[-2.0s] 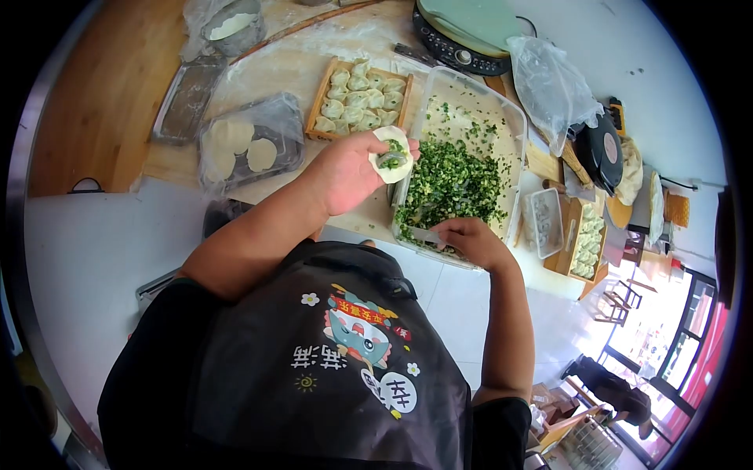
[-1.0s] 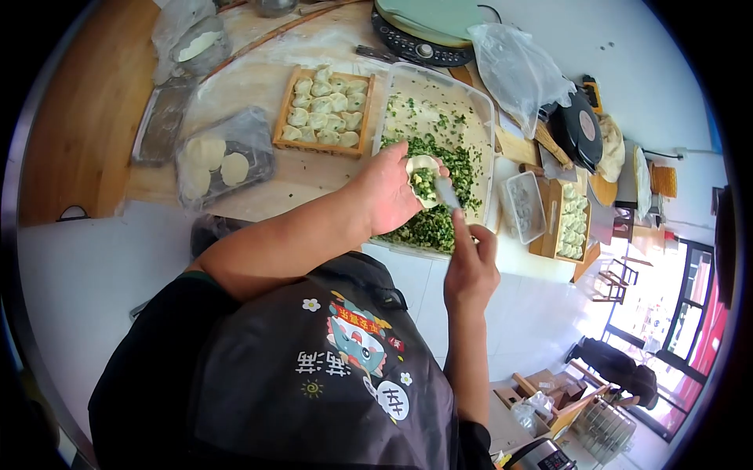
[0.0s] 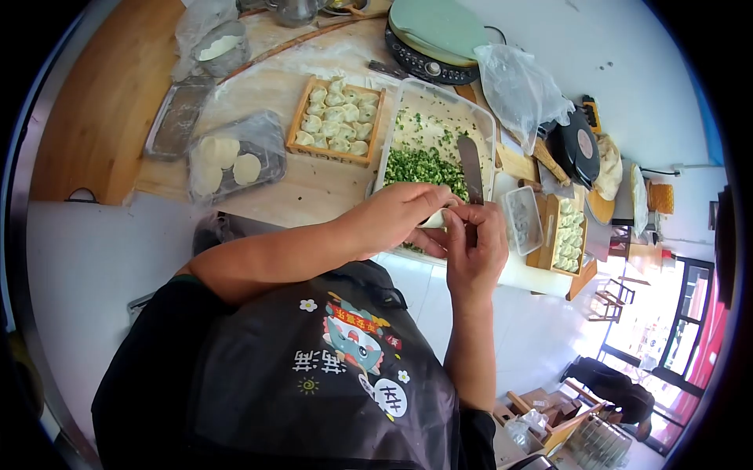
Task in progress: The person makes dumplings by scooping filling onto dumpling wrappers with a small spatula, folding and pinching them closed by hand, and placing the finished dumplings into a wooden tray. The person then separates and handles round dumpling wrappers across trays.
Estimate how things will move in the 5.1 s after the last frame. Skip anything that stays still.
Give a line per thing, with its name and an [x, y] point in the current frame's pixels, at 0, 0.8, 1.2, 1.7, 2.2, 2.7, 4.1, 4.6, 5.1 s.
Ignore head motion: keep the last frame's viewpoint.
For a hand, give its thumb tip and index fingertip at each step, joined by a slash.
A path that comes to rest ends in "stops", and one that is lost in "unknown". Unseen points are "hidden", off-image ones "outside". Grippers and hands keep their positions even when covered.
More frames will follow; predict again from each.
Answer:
small metal spatula: [472, 174] [433, 71] [455, 87] [529, 108] [556, 159] [556, 170] [500, 111] [425, 109] [413, 122]
dumpling wrapper folded into a dumpling: [437, 217] [392, 132] [394, 147] [463, 240] [507, 247] [508, 180] [448, 133] [396, 130] [363, 74]
left hand: [447, 196]/[462, 209] [379, 156]/[406, 124] [385, 132]/[384, 143] [475, 192]/[479, 225] [517, 221]/[514, 228] [495, 141]/[532, 186] [422, 129]/[445, 114] [379, 120]/[396, 122] [362, 63]/[362, 65]
right hand: [447, 214]/[460, 214] [398, 147]/[406, 149] [406, 146]/[413, 137] [512, 216]/[464, 146] [546, 224]/[511, 175] [520, 203]/[519, 196] [458, 145]/[471, 144] [405, 147]/[410, 142] [396, 157]/[401, 143]

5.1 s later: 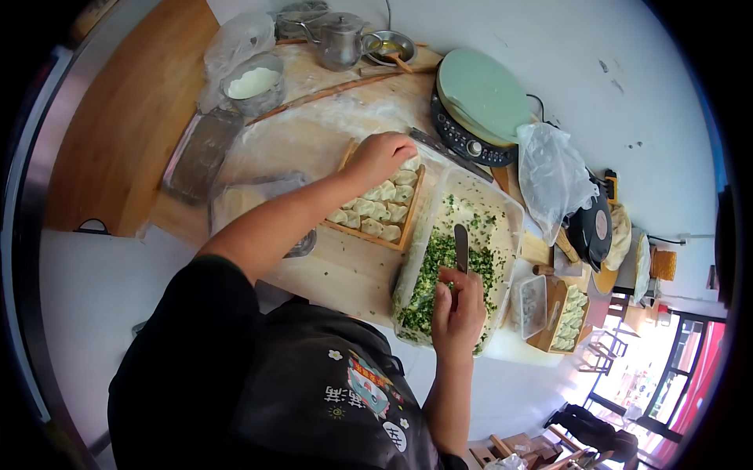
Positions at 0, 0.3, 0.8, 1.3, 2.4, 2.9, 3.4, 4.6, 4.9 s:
small metal spatula: [461, 250] [459, 268] [398, 268] [312, 273] [294, 243] [342, 237] [485, 308] [419, 323] [444, 326]
dumpling wrapper folded into a dumpling: hidden hidden [241, 219] [241, 214] [230, 221] [308, 263] [361, 251] [384, 269] [405, 273]
left hand: [413, 151]/[411, 151] [411, 162]/[407, 161] [263, 191]/[267, 194] [241, 221]/[237, 209] [232, 216]/[229, 213] [285, 225]/[301, 225] [361, 238]/[379, 232] [384, 249]/[401, 249] [403, 253]/[419, 251]
right hand: [438, 284]/[446, 273] [441, 300]/[445, 289] [403, 298]/[408, 263] [320, 299]/[320, 270] [287, 268]/[295, 258] [318, 260]/[322, 255] [493, 323]/[495, 316] [429, 322]/[425, 320] [456, 331]/[448, 326]

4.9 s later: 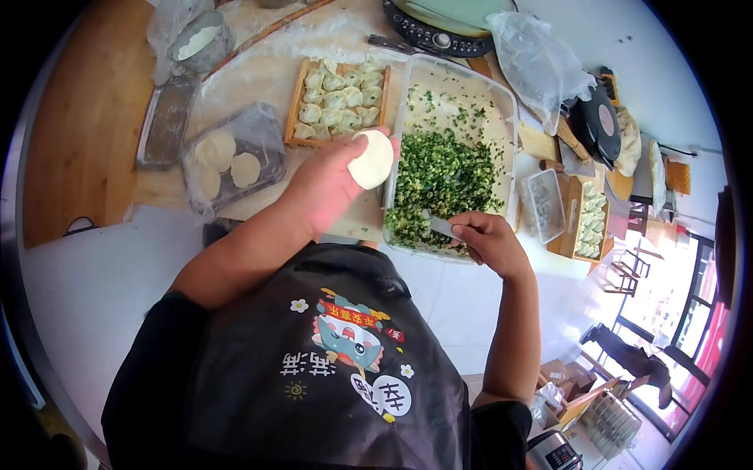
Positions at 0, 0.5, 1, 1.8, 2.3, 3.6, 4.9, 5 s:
small metal spatula: [441, 227] [457, 186] [431, 173] [429, 238] [456, 190] [491, 197] [469, 114] [476, 115]
dumpling wrapper folded into a dumpling: [371, 159] [438, 177] [418, 158] [374, 154] [444, 186] [464, 225] [388, 183] [404, 207]
left hand: [363, 137]/[387, 136] [426, 151]/[449, 155] [406, 129]/[435, 136] [362, 128]/[390, 133] [434, 159]/[456, 164] [477, 209]/[490, 219] [390, 181]/[390, 186] [401, 179]/[404, 182]
right hand: [457, 230]/[447, 226] [476, 243]/[470, 207] [462, 223]/[451, 190] [443, 236]/[434, 235] [468, 236]/[469, 211] [481, 241]/[488, 240] [419, 192]/[429, 192] [431, 190]/[441, 186]

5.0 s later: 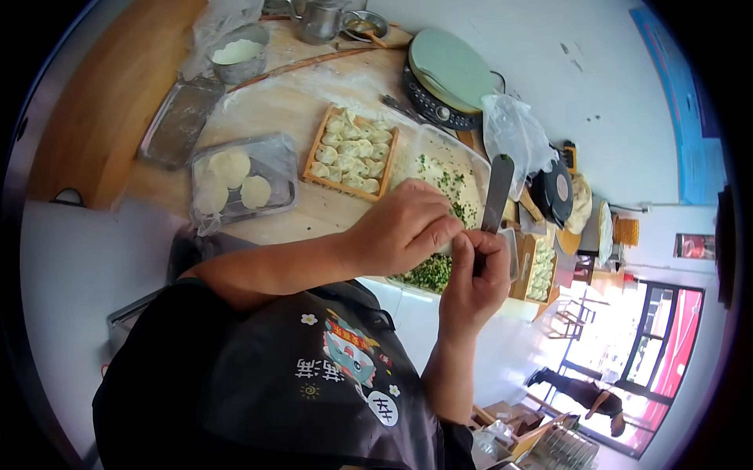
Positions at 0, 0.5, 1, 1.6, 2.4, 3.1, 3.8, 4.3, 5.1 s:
small metal spatula: [497, 196] [531, 198] [555, 254] [550, 265] [549, 284] [559, 342] [548, 321] [479, 201] [362, 165]
dumpling wrapper folded into a dumpling: [446, 244] [499, 280] [500, 329] [523, 276] [503, 287] [516, 333] [494, 334] [411, 178] [365, 119]
left hand: [453, 227]/[446, 229] [510, 249]/[506, 269] [508, 299]/[504, 308] [526, 252]/[532, 277] [501, 261]/[511, 274] [520, 323]/[536, 315] [501, 329]/[511, 324] [412, 174]/[417, 171] [366, 114]/[375, 113]
right hand: [463, 236]/[469, 234] [531, 268]/[497, 219] [524, 305]/[506, 266] [523, 288]/[517, 279] [504, 294]/[524, 294] [518, 341]/[521, 344] [506, 331]/[513, 335] [453, 231]/[455, 221] [375, 179]/[394, 169]

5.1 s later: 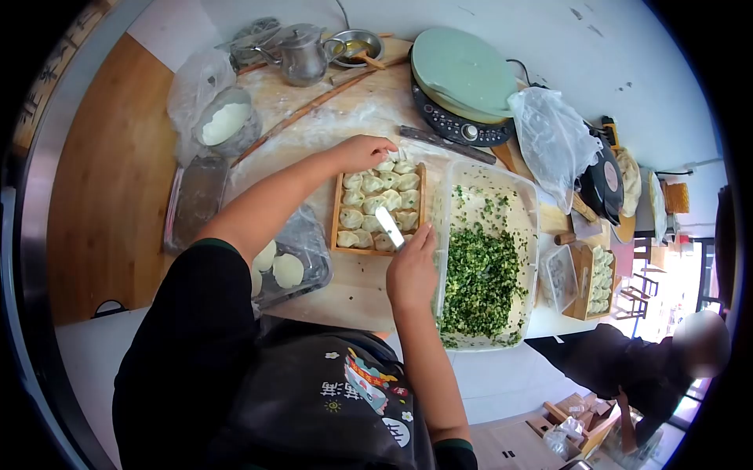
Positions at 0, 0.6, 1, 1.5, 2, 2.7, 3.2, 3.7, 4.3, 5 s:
small metal spatula: [391, 228] [412, 222] [490, 242] [592, 353] [592, 365] [617, 359] [536, 399] [511, 404] [522, 469] hidden
shallow wooden dumpling tray: [378, 208] [373, 206] [423, 203] [568, 323] [577, 342] [601, 319] [603, 295] [608, 294] stops
left hand: [383, 158]/[394, 152] [376, 154]/[388, 150] [438, 100]/[454, 93] [601, 290]/[603, 282] [613, 322]/[613, 307] [603, 301]/[596, 294] [606, 278]/[597, 271] [608, 278]/[599, 269] unknown
right hand: [408, 242]/[428, 225] [405, 243]/[412, 248] [474, 269]/[479, 266] [578, 368]/[578, 365] [582, 378]/[580, 374] [612, 365]/[608, 359] [529, 407]/[525, 398] [505, 413]/[501, 404] unknown

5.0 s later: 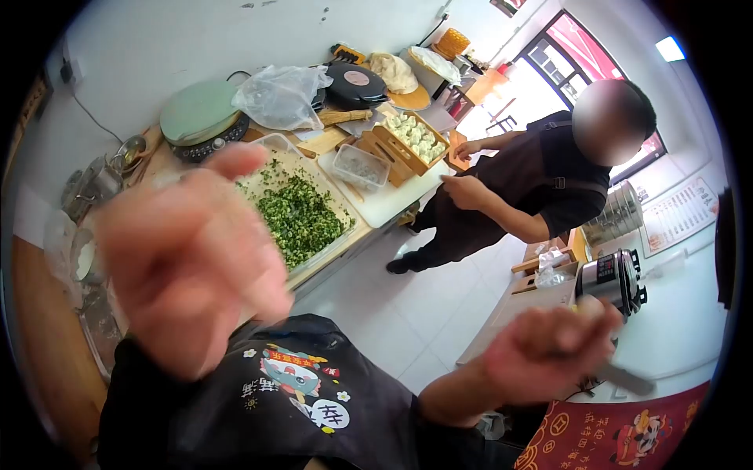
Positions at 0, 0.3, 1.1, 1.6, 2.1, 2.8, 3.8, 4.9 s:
small metal spatula: [620, 377] [462, 275] [422, 273] [438, 236] [409, 231] [388, 204] [306, 207] [303, 204]
left hand: [210, 321]/[214, 287] [302, 261]/[304, 223] [287, 261]/[290, 235] [394, 236]/[390, 173] [489, 161]/[474, 171] [304, 206]/[301, 194] [274, 212]/[277, 212] [234, 267]/[229, 253]
right hand: [605, 351]/[598, 314] [444, 276]/[423, 267] [406, 276]/[389, 273] [427, 243]/[410, 244] [424, 227]/[405, 231] [403, 217]/[399, 212] [318, 200]/[322, 202] [315, 197]/[313, 197]

